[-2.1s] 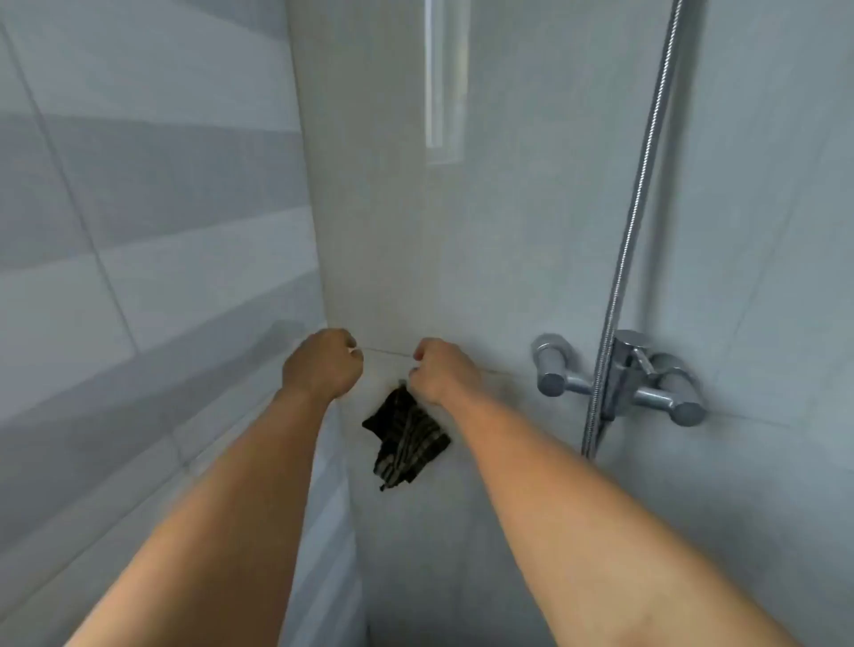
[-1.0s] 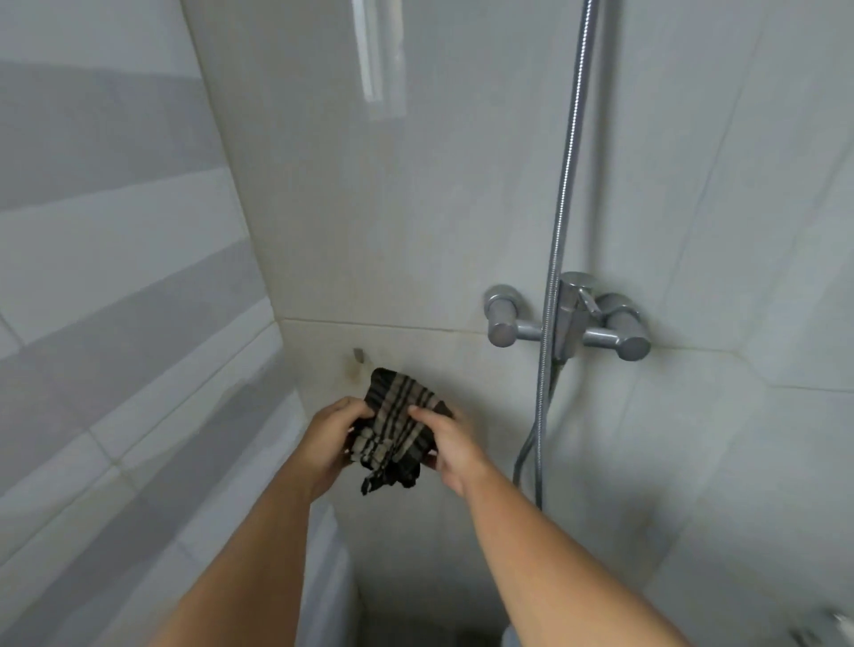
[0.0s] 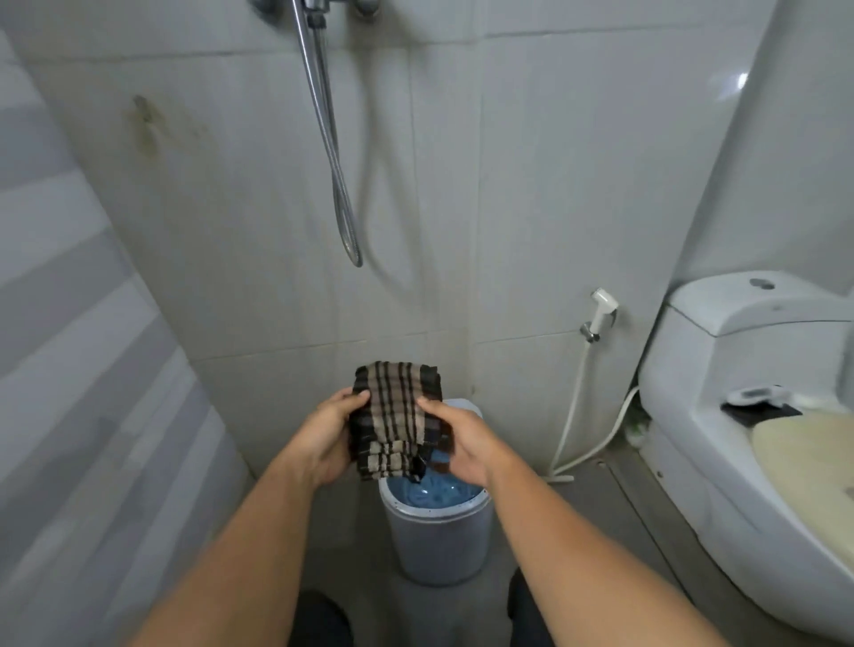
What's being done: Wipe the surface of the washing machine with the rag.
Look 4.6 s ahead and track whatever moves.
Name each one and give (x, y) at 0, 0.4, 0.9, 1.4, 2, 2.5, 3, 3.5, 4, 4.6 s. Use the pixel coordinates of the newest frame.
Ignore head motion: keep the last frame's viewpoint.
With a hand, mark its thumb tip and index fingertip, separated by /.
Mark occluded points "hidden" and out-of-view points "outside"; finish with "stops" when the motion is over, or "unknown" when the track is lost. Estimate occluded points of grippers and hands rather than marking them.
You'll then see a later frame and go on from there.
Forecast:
dark plaid rag: (395, 419) (442, 438) (436, 461) (437, 492) (395, 383) (385, 420) (387, 399) (400, 397) (385, 428) (452, 401)
left hand: (375, 400)/(383, 393) (440, 426)/(423, 422) (440, 449)/(428, 429) (409, 462)/(409, 459) (373, 474)/(367, 473) (375, 464)/(380, 458) (376, 473)/(381, 462) stops
right hand: (408, 404)/(404, 415) (446, 410)/(433, 412) (434, 411)/(434, 428) (427, 477)/(428, 480) (392, 389)/(401, 389) (394, 427)/(389, 408) (395, 405)/(393, 392) (405, 399)/(408, 388) (394, 436)/(393, 423) (449, 404)/(454, 401)

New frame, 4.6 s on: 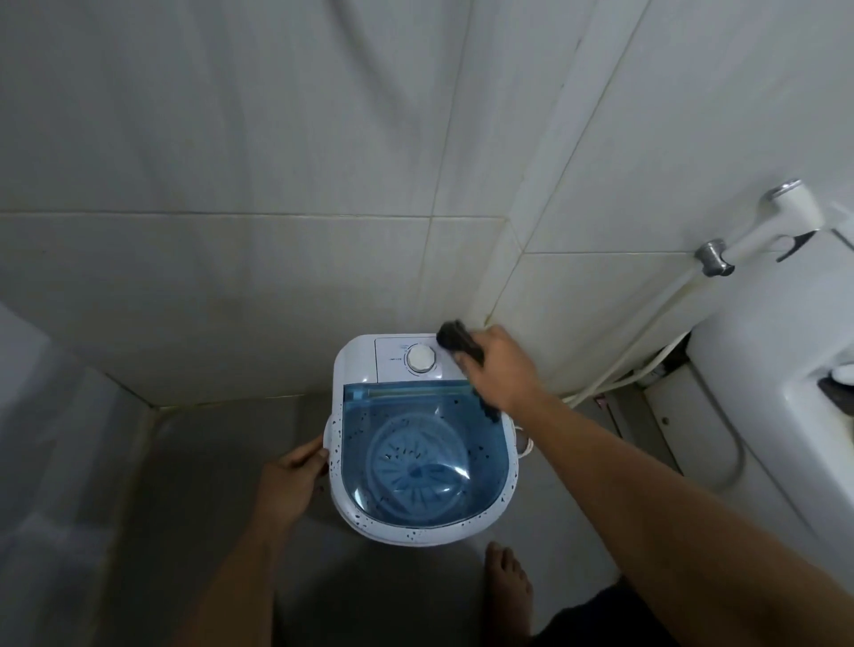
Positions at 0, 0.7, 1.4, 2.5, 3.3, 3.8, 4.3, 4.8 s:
dark plaid rag: (463, 347) (480, 341) (465, 378) (507, 378) (524, 447) (517, 501) (477, 532) (418, 562)
left hand: (328, 453)/(329, 436) (329, 451)/(325, 439) (327, 452)/(324, 438) (330, 452)/(330, 438) (328, 452)/(331, 436) (331, 458)/(331, 440) (329, 457)/(336, 440) (311, 457)/(334, 447)
right hand: (457, 352)/(463, 343) (480, 350)/(482, 336) (463, 390)/(457, 372) (498, 383)/(494, 388) (515, 461)/(516, 449) (512, 519)/(519, 495) (489, 562)/(488, 514) (441, 592)/(422, 547)

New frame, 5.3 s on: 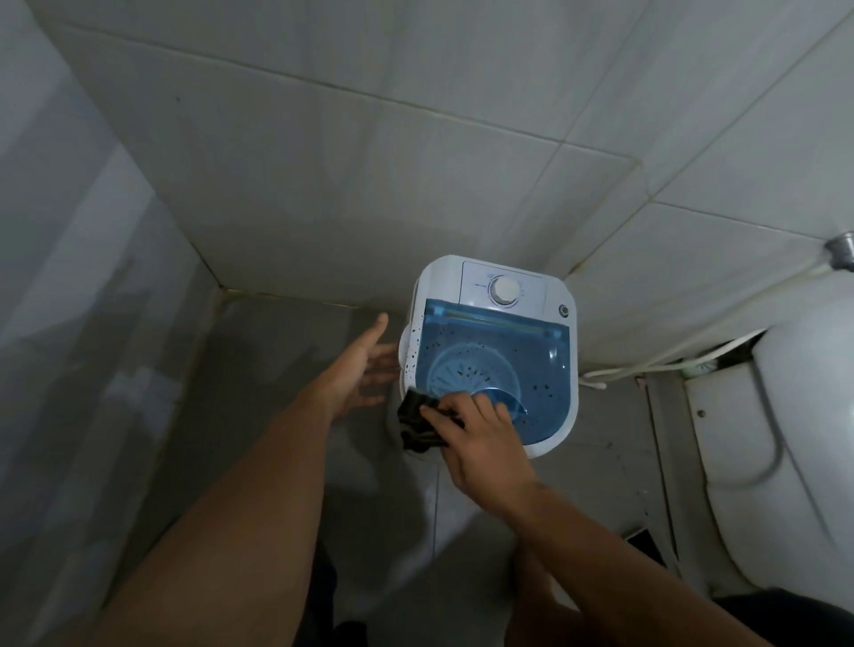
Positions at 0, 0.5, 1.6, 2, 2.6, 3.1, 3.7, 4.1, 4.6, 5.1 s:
dark plaid rag: (422, 422) (420, 284) (414, 313) (448, 354) (542, 346) (564, 356) (481, 431) (562, 416) (591, 366) (544, 449)
left hand: (389, 315)/(413, 351) (345, 306)/(394, 352) (353, 300)/(403, 352) (398, 353)/(407, 354) (400, 361)/(399, 358) stops
right hand: (444, 446)/(428, 408) (442, 298)/(431, 268) (440, 330)/(422, 299) (473, 371)/(455, 337) (547, 373)/(554, 344) (573, 379)/(575, 355) (492, 469)/(492, 424) (558, 446)/(571, 421) (594, 382)/(596, 359) (557, 471)/(555, 434)

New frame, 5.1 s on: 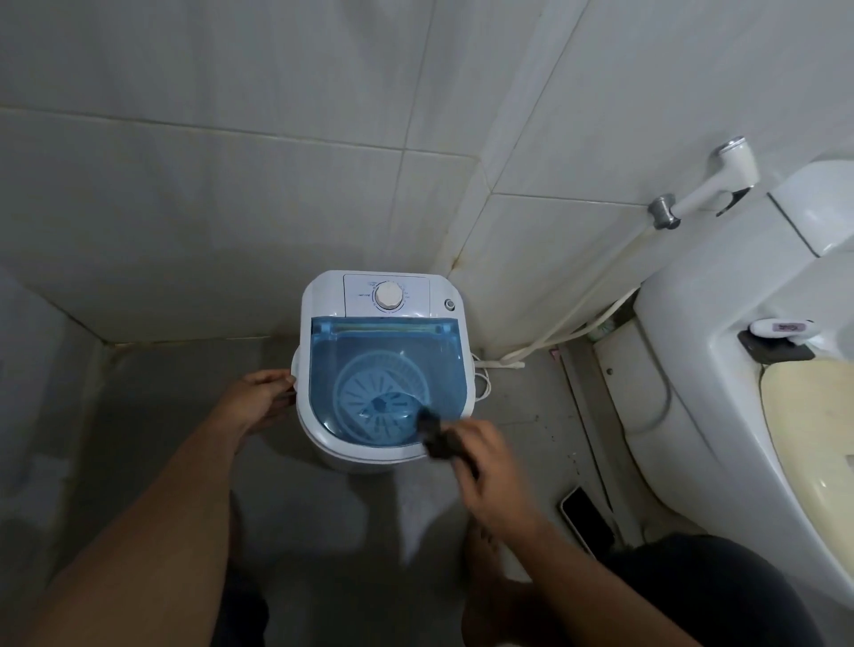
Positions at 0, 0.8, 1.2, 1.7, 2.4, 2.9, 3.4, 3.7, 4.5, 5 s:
dark plaid rag: (442, 439) (343, 447) (304, 433) (300, 459) (299, 340) (303, 349) (286, 300) (305, 370) (333, 248) (296, 287)
left hand: (297, 380)/(298, 376) (291, 384)/(294, 381) (270, 344)/(300, 379) (256, 333)/(301, 377) (227, 329)/(296, 381) (223, 332)/(299, 382) (210, 337)/(295, 382) stops
right hand: (456, 457)/(449, 422) (355, 486)/(344, 446) (322, 474)/(302, 434) (335, 472)/(300, 442) (330, 349)/(307, 321) (335, 360)/(311, 335) (317, 308)/(290, 284) (334, 374)/(299, 356) (353, 272)/(347, 247) (323, 293)/(308, 275)

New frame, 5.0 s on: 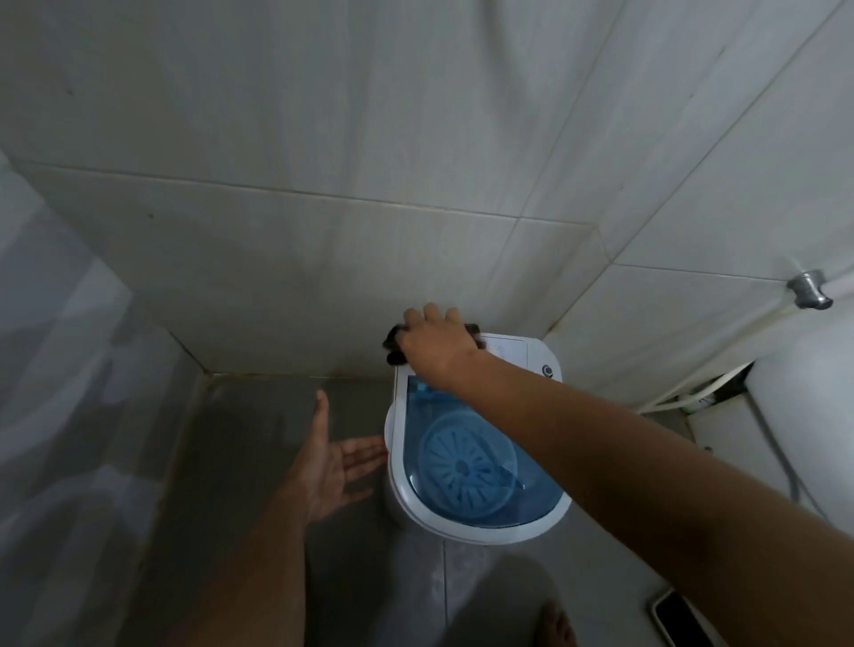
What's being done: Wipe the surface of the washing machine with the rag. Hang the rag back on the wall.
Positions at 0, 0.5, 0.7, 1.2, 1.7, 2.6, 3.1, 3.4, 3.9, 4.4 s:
dark plaid rag: (398, 344) (397, 367) (414, 364) (369, 396) (417, 415) (528, 401) (433, 326) (370, 424) (523, 593) outside
left hand: (327, 393)/(391, 446) (330, 394)/(393, 450) (331, 395)/(394, 451) (333, 393)/(392, 446) (331, 394)/(397, 452) (333, 393)/(394, 452) (343, 395)/(392, 450) (320, 396)/(385, 442) (398, 425)/(414, 453) (733, 631)/(728, 605)
right hand: (424, 353)/(409, 333) (419, 372)/(412, 357) (425, 372)/(418, 362) (392, 402)/(368, 379) (448, 428)/(427, 398) (537, 435)/(534, 403) (451, 345)/(445, 316) (399, 448)/(378, 414) (511, 575)/(500, 553) (746, 613)/(729, 538)

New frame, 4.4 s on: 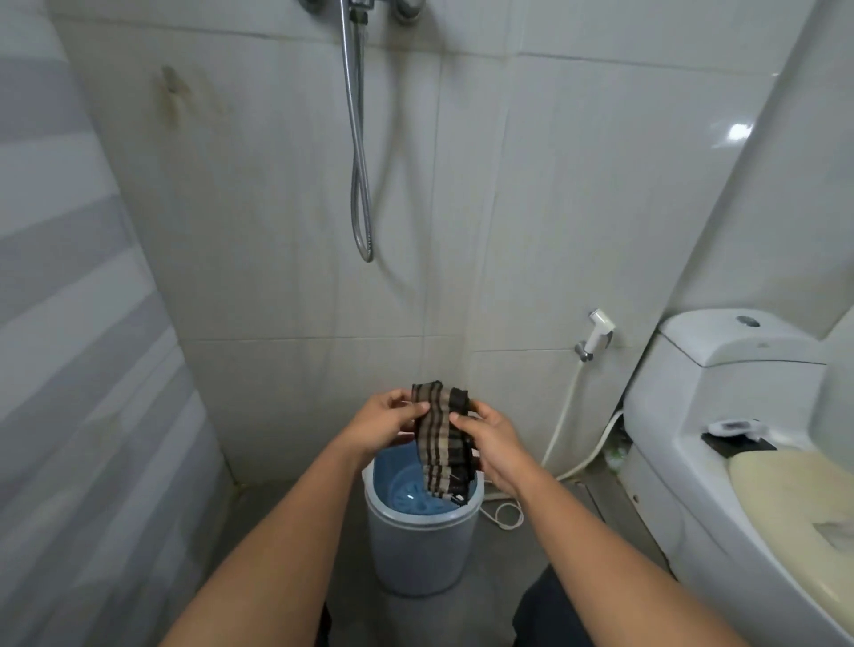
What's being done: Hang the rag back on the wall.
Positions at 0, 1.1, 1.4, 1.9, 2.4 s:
dark plaid rag: (443, 439) (368, 330) (309, 233) (202, 180) (180, 129)
left hand: (427, 410)/(429, 407) (343, 295)/(338, 272) (251, 201)/(246, 205) (168, 111)/(163, 106) (143, 76)/(147, 73)
right hand: (447, 420)/(447, 404) (365, 267)/(368, 262) (340, 167)/(334, 146) (218, 127)/(216, 131) (175, 64)/(174, 65)

